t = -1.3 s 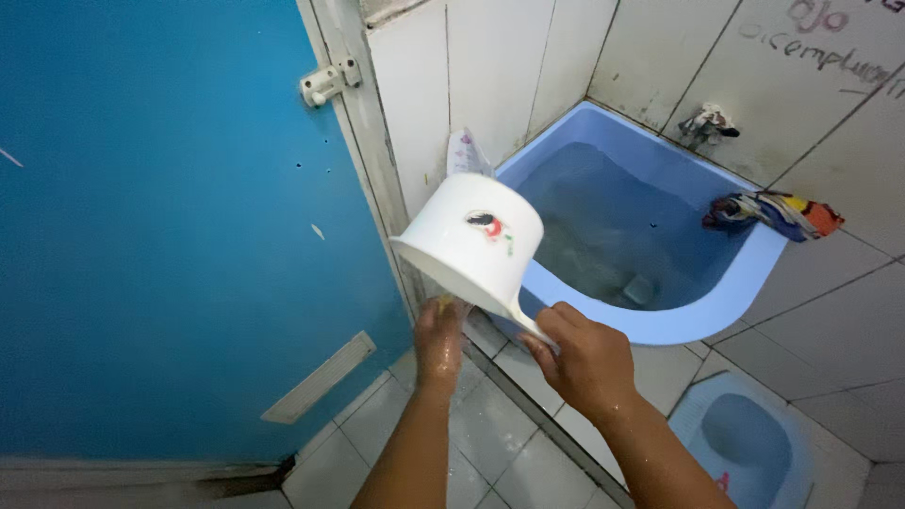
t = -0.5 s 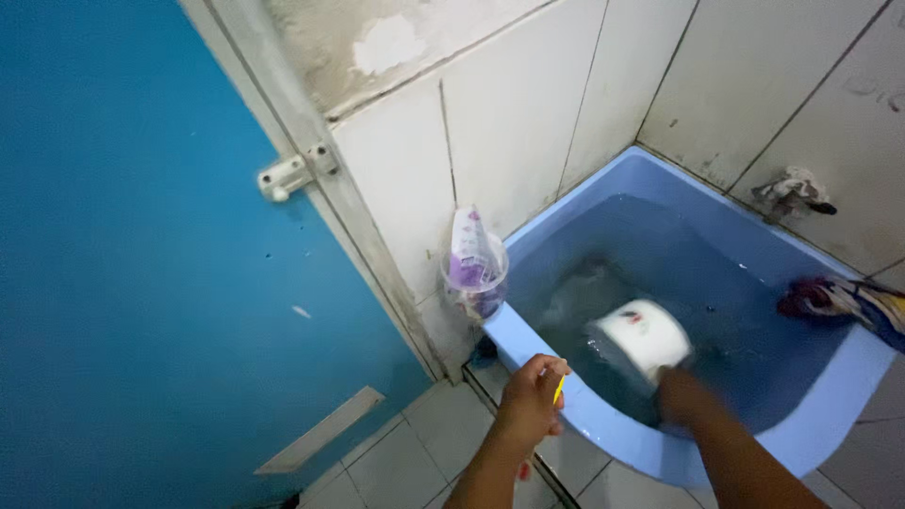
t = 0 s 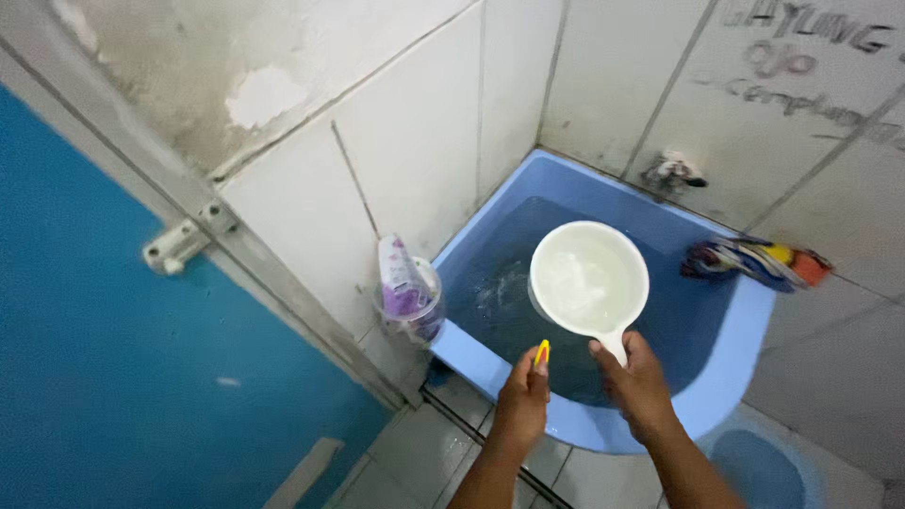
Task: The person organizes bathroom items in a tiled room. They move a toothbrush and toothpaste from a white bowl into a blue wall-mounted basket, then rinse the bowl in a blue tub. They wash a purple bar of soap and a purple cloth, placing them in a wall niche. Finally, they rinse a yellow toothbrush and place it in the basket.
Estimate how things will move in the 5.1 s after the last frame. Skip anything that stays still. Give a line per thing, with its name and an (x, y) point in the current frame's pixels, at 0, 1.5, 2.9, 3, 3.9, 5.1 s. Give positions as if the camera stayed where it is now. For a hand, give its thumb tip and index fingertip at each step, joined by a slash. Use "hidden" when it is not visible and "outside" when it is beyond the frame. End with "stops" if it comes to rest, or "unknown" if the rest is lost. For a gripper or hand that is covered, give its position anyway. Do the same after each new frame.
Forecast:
white plastic water dipper: (588, 281) (804, 367) hidden hidden hidden hidden
yellow toothbrush: (542, 359) outside hidden hidden hidden hidden
left hand: (544, 365)/(536, 353) outside/(691, 486) outside unknown
right hand: (591, 341)/(601, 348) (743, 407)/(728, 399) unknown

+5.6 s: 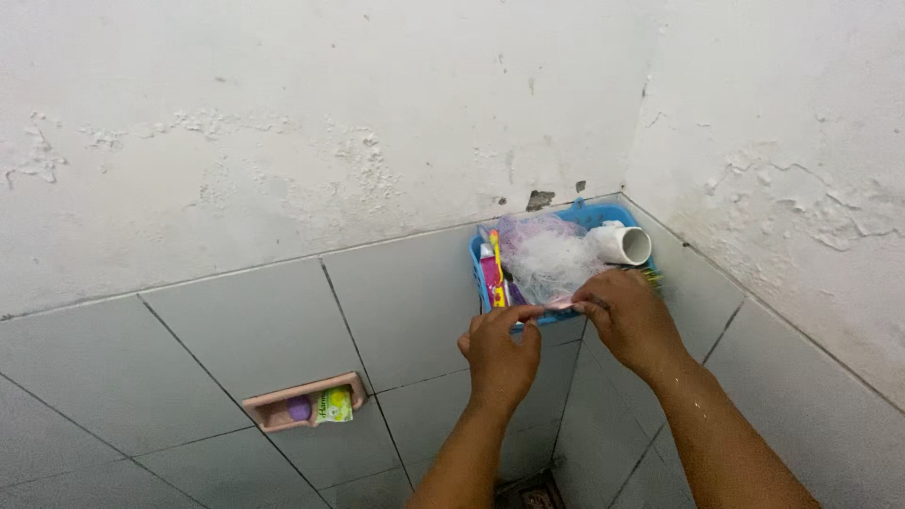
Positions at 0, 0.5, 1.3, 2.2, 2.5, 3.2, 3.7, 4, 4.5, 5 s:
left hand: (533, 327)/(539, 315) (475, 338)/(467, 321) outside outside outside outside outside outside unknown
right hand: (574, 307)/(577, 299) (536, 373)/(526, 361) outside outside outside outside outside outside outside outside

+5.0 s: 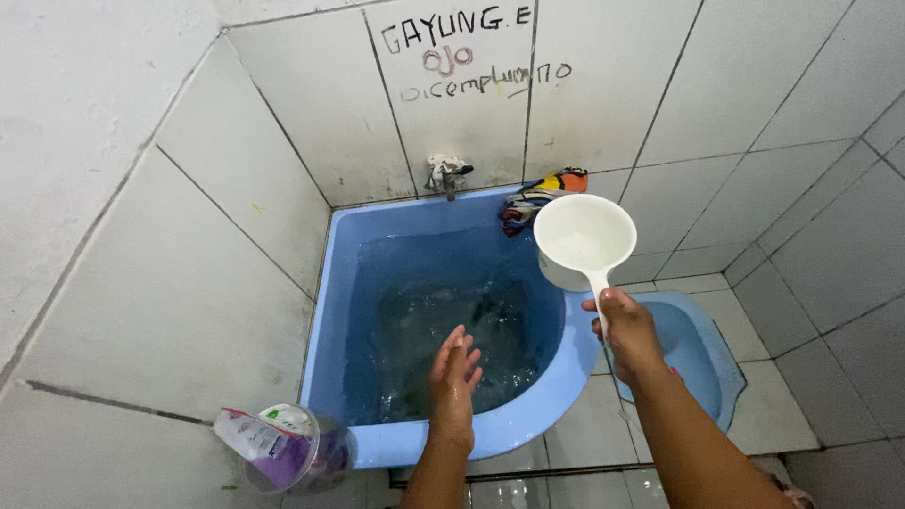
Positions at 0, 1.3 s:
white plastic water dipper: (584, 242) (650, 257)
left hand: (455, 338)/(460, 329) outside
right hand: (605, 293)/(587, 300) outside

